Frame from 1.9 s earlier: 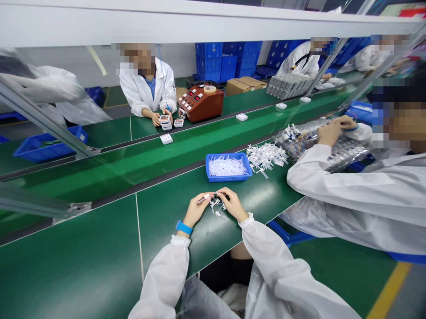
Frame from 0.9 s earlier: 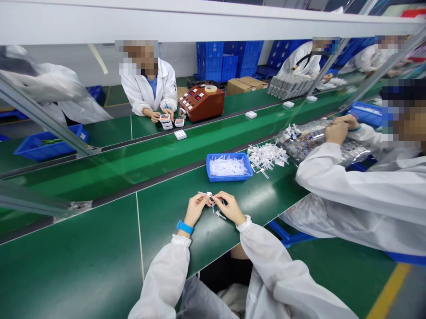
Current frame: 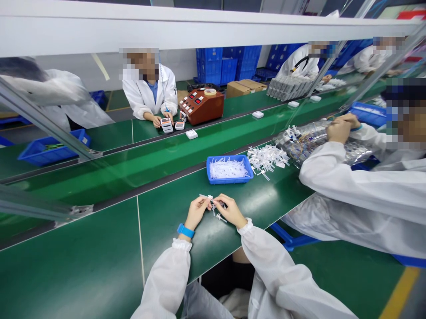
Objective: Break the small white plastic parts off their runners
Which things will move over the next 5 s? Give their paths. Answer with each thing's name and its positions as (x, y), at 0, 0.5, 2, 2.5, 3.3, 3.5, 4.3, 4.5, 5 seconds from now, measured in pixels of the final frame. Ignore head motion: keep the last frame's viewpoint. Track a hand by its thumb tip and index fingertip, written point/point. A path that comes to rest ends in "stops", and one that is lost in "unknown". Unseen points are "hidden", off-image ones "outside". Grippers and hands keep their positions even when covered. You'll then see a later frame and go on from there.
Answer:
left hand: (211, 200)/(211, 203) (212, 200)/(212, 204) (212, 201)/(212, 205) (209, 199)/(210, 203) (211, 201)/(211, 203) (211, 202)/(211, 204) (202, 195)/(203, 198) (204, 197)/(206, 205) (205, 197)/(205, 207)
right hand: (215, 203)/(213, 205) (215, 203)/(213, 205) (215, 202)/(213, 205) (213, 202)/(213, 207) (214, 203)/(214, 210) (214, 204)/(214, 210) (207, 195)/(212, 201) stops

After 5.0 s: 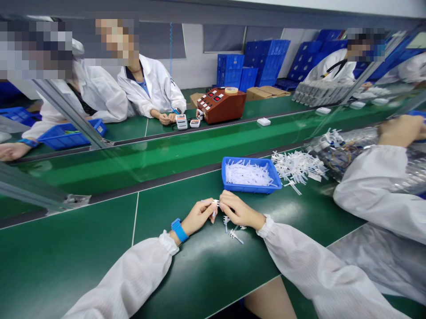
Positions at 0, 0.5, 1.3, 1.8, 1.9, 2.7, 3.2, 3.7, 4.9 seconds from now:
left hand: (218, 204)/(216, 218) (219, 205)/(216, 218) (219, 204)/(216, 217) (220, 203)/(216, 218) (220, 203)/(216, 218) (218, 199)/(215, 208) (218, 200)/(215, 205) (218, 202)/(216, 205) (217, 200)/(212, 207)

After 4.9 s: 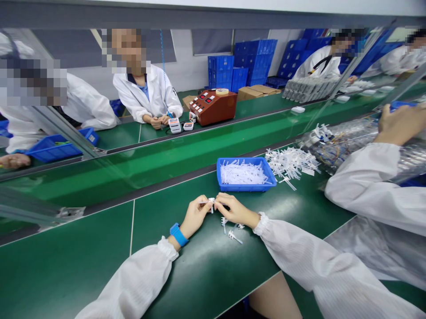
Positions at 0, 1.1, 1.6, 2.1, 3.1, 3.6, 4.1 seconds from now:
left hand: (213, 202)/(209, 210) (212, 199)/(209, 202) (213, 200)/(210, 205) (213, 199)/(210, 204) (215, 197)/(213, 198) stops
right hand: (215, 205)/(217, 212) (215, 200)/(215, 204) (215, 200)/(216, 206) (215, 200)/(215, 205) (218, 198)/(215, 201) (217, 197)/(215, 200) (219, 196)/(213, 195)

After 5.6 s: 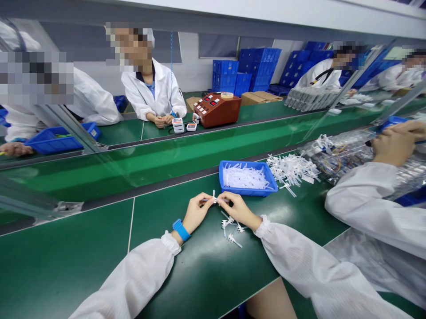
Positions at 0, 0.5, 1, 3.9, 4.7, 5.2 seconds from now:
white plastic part on runner: (215, 198) (216, 200) (270, 159) hidden hidden hidden
left hand: (215, 199)/(215, 201) (217, 201)/(217, 203) (208, 193)/(210, 190) outside outside unknown
right hand: (219, 201)/(218, 203) (219, 200)/(219, 204) (277, 167)/(270, 163) outside/(283, 314) outside outside

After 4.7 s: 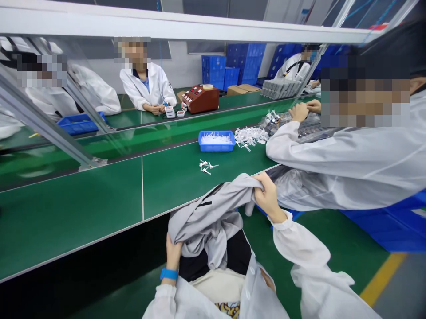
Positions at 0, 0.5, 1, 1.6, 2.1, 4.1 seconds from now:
gray jacket with black stripes: (210, 217) (176, 216) (210, 241) (206, 235) (211, 223) (213, 223)
left hand: (184, 235)/(176, 227) (118, 249)/(92, 241) (209, 267)/(215, 250) (181, 231)/(178, 230) (186, 215)/(186, 211) (177, 218)/(178, 222)
right hand: (258, 184)/(251, 182) (280, 168)/(276, 170) (263, 237)/(264, 241) (230, 196)/(229, 196) (230, 200)/(231, 191) (242, 225)/(240, 230)

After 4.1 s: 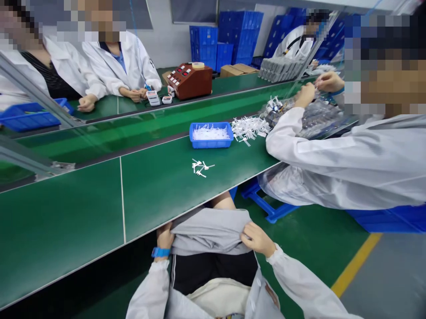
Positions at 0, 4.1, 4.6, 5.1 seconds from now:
gray jacket with black stripes: (210, 230) (208, 253) (210, 256) (199, 254)
left hand: (169, 227)/(170, 230) (165, 285)/(165, 275) unknown
right hand: (242, 233)/(241, 240) (238, 275)/(240, 272) (258, 213)/(256, 207) (204, 280)/(200, 267)

